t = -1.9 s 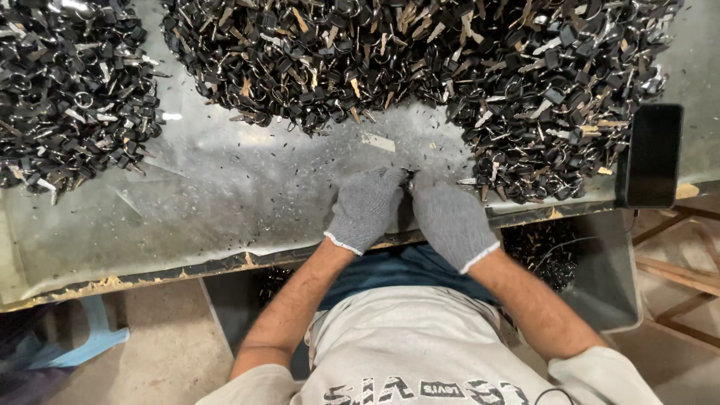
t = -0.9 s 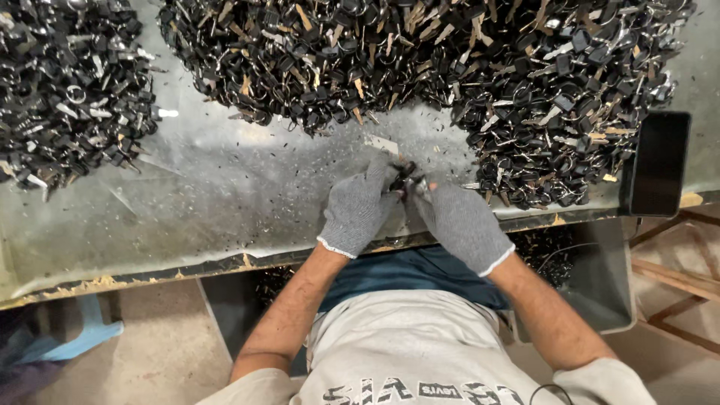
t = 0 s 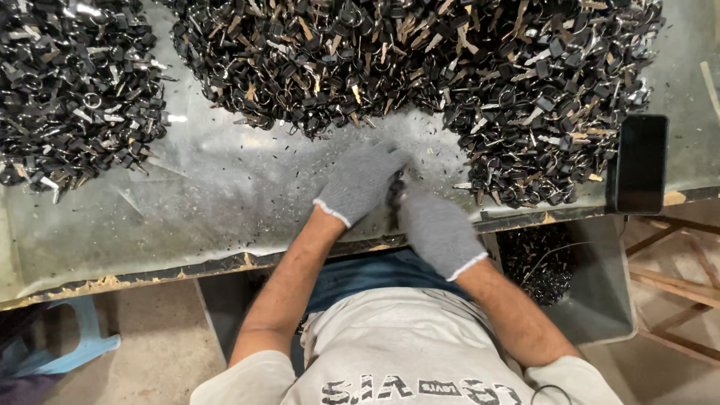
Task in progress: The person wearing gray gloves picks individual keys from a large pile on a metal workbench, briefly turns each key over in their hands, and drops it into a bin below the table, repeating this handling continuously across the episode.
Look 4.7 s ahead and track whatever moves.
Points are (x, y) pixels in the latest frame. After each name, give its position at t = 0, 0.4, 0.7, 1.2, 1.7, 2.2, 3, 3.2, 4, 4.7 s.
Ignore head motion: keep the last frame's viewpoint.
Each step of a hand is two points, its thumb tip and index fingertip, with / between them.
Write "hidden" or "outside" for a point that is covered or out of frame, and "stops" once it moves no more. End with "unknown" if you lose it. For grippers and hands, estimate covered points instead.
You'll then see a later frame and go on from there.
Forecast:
small metal trimming tool: (402, 197) (409, 188) (410, 193) (411, 201) (409, 199) (408, 198) (413, 202) (411, 201) (417, 203) (420, 197)
black-headed keys on a ring: hidden hidden hidden hidden hidden hidden (409, 163) (412, 162) (429, 182) (402, 180)
left hand: (397, 174)/(406, 157) (388, 191)/(390, 178) (387, 189)/(388, 178) (387, 202)/(386, 190) (392, 204)/(389, 199) (451, 135)/(440, 119) (398, 171)/(399, 149) (401, 164)/(410, 143) (417, 185)/(426, 161) (394, 190)/(391, 171)
right hand: (404, 214)/(417, 211) (404, 199)/(419, 188) (409, 192)/(413, 173) (423, 214)/(430, 193) (417, 205)/(422, 188) (409, 216)/(419, 199) (412, 217)/(425, 204) (411, 216)/(423, 191) (414, 229)/(417, 217) (419, 210)/(433, 205)

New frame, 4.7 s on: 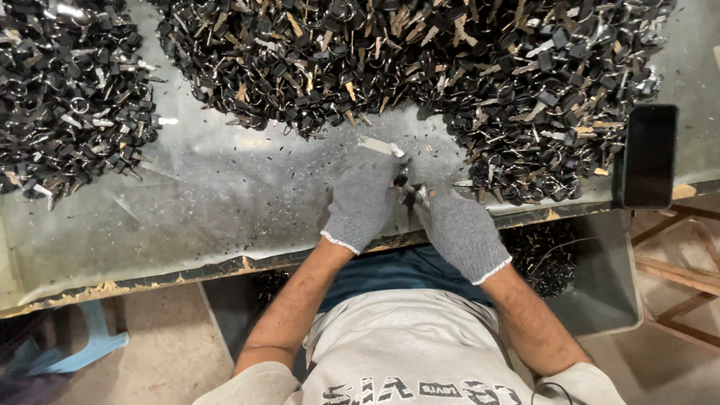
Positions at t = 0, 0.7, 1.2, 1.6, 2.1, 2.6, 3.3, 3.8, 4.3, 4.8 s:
small metal trimming tool: (421, 194) hidden hidden (416, 181) (416, 188) (416, 195) (411, 192) (406, 214) (421, 192) (414, 180)
left hand: (394, 187)/(390, 168) (391, 190)/(395, 166) (392, 197)/(392, 185) (393, 198)/(391, 170) (389, 196)/(398, 176) (390, 196)/(389, 184) (389, 200)/(390, 185) (386, 188)/(401, 165) (394, 188)/(388, 172) (391, 194)/(388, 178)
right hand: (419, 207)/(434, 201) (418, 202)/(420, 186) (418, 199)/(421, 179) (412, 195)/(426, 185) (406, 212)/(416, 193) (420, 210)/(432, 199) (417, 200)/(427, 187) (404, 228)/(412, 218) (420, 208)/(435, 200) (413, 194)/(426, 190)

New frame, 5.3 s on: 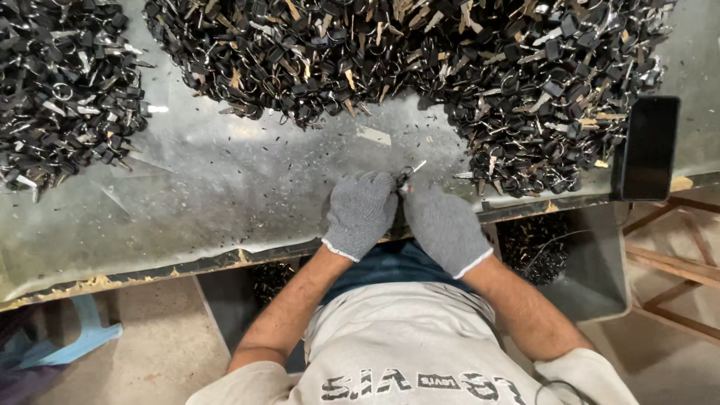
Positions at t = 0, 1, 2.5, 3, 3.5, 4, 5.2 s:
small metal trimming tool: (414, 180) (419, 197) hidden (399, 201) hidden hidden hidden
left hand: (392, 191)/(386, 190) (334, 215)/(341, 212) (391, 191)/(397, 171) (393, 178)/(391, 165) (386, 188)/(389, 177) (390, 186)/(393, 161) (389, 194)/(385, 194)
right hand: (417, 199)/(427, 187) (413, 209)/(426, 197) (421, 202)/(424, 183) (407, 215)/(420, 195) (413, 191)/(428, 180) (401, 205)/(411, 196) (414, 197)/(418, 182)

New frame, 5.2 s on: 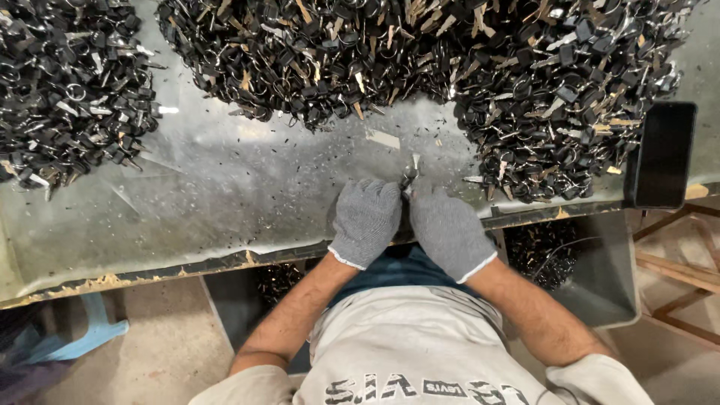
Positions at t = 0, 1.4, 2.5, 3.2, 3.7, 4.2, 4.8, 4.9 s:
small metal trimming tool: hidden (412, 214) hidden hidden (410, 185) (419, 197) (423, 202) (417, 197)
black-headed keys on a ring: (409, 177) (403, 173) (397, 163) (397, 167) (404, 177) hidden hidden hidden
left hand: (396, 197)/(392, 197) (389, 178)/(402, 158) (387, 184)/(392, 169) (388, 189)/(390, 174) (390, 200)/(388, 195) (324, 224)/(334, 211) (437, 141)/(441, 115) (456, 122)/(462, 94)
right hand: (421, 200)/(426, 185) (410, 228)/(414, 222) (418, 191)/(419, 168) (415, 191)/(425, 163) (401, 206)/(412, 203) (418, 212)/(431, 197) stops

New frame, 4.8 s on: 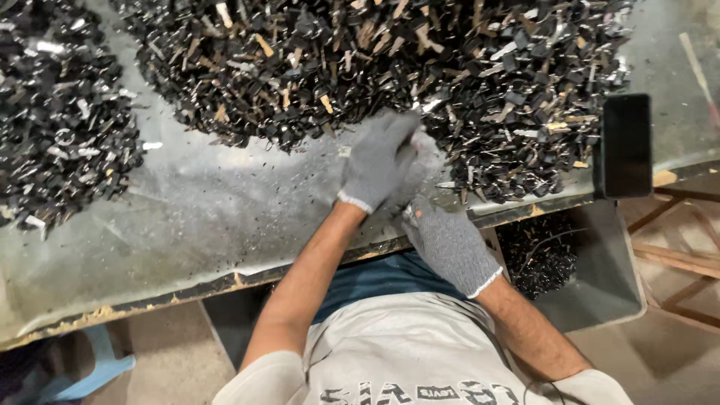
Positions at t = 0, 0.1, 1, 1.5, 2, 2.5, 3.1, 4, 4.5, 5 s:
small metal trimming tool: (407, 211) (402, 207) (408, 204) hidden hidden hidden (410, 212) (396, 191) (398, 185) (401, 178)
black-headed keys on a ring: hidden hidden (405, 177) (394, 182) (396, 189) (394, 191) (394, 189) (392, 172) (390, 181) (386, 180)
left hand: (415, 151)/(416, 126) (429, 132)/(431, 105) (388, 192)/(386, 175) (381, 205)/(379, 188) (376, 206)/(374, 195) (382, 215)/(377, 210) (380, 201)/(382, 179) (380, 201)/(382, 177) (377, 200)/(379, 175) (376, 202)/(370, 182)
right hand: (405, 224)/(419, 207) (403, 224)/(417, 206) (408, 219)/(416, 196) (408, 204)/(412, 198) (411, 219)/(421, 186) (403, 205)/(409, 190) (412, 227)/(418, 218) (409, 203)/(415, 189) (404, 200)/(410, 192) (393, 193)/(402, 191)

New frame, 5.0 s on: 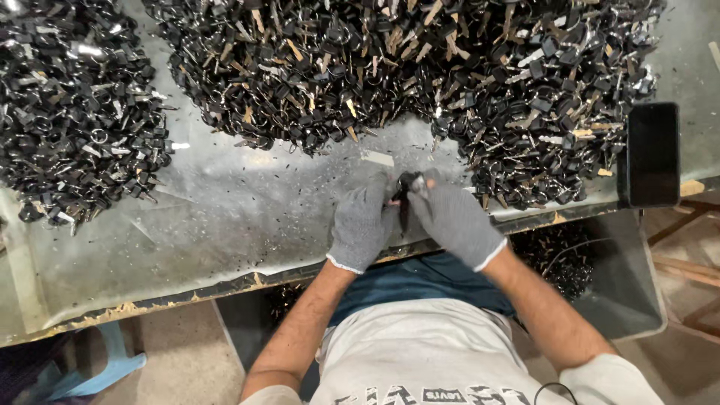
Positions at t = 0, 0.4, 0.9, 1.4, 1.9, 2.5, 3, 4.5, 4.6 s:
small metal trimming tool: (419, 183) (417, 191) (415, 201) (410, 203) hidden hidden hidden hidden (414, 190)
black-headed keys on a ring: hidden hidden hidden hidden (422, 192) (410, 181) (416, 173) stops
left hand: (392, 206)/(387, 186) (398, 213)/(393, 206) (400, 216)/(395, 206) (405, 176)/(395, 163) (414, 195)/(414, 176) (399, 199)/(401, 178) (396, 197)/(403, 174) (398, 202)/(405, 180) (397, 201)/(398, 173)
right hand: (410, 198)/(419, 196) (428, 214)/(433, 206) (419, 213)/(432, 192) (415, 222)/(426, 205) (423, 221)/(436, 226) (425, 208)/(431, 200) (422, 192)/(432, 180) (413, 217)/(422, 211) (412, 204)/(421, 200)

